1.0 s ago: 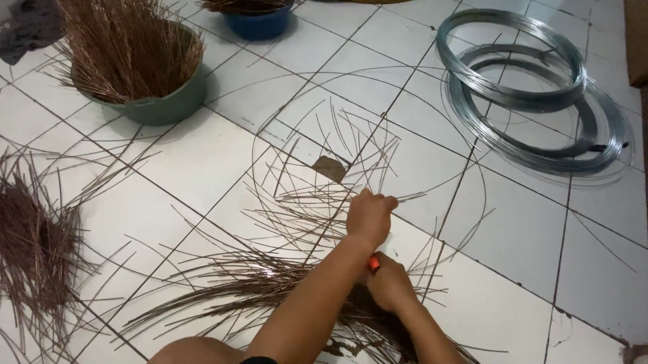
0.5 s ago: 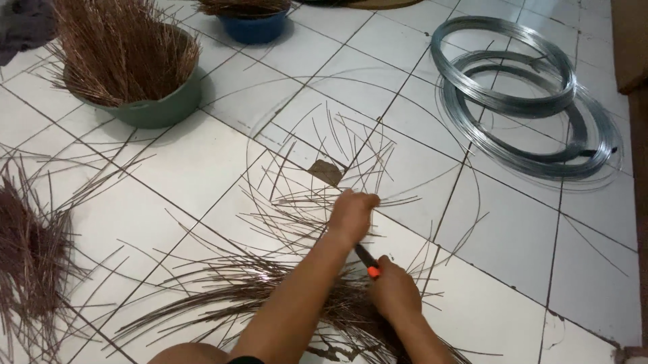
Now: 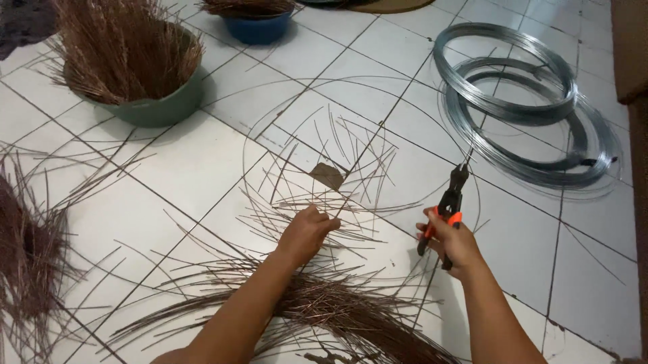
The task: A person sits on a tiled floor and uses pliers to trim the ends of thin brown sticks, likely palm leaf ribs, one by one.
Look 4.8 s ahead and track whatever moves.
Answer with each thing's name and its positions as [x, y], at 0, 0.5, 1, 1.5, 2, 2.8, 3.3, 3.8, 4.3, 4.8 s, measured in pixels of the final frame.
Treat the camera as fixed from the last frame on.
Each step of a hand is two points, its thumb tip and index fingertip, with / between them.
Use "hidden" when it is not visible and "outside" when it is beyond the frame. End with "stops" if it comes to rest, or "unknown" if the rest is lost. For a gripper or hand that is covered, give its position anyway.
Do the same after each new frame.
black and orange cutting pliers: [449, 205] [423, 193] [411, 202] [409, 207] [374, 245] [367, 245] [364, 254] [363, 257] [431, 241] [467, 232]
long thin looped wire strand: [245, 145] [243, 142] [244, 143] [248, 142] [247, 146] [246, 147] [244, 145] [241, 146] [218, 152] [231, 155]
left hand: [331, 223]/[339, 224] [317, 217]/[320, 217] [347, 211]/[353, 210] [342, 209]/[353, 210] [339, 205]/[344, 203] [343, 214]/[347, 212] [375, 200]/[373, 201] [360, 211]/[372, 207] [336, 224]/[350, 215] [342, 260]/[354, 257]
right hand: [431, 215]/[429, 213] [407, 198]/[403, 193] [391, 205]/[389, 199] [388, 211]/[388, 207] [364, 255]/[364, 258] [356, 263]/[360, 262] [358, 268]/[362, 265] [359, 270]/[367, 269] [416, 246]/[413, 257] [450, 231]/[447, 225]

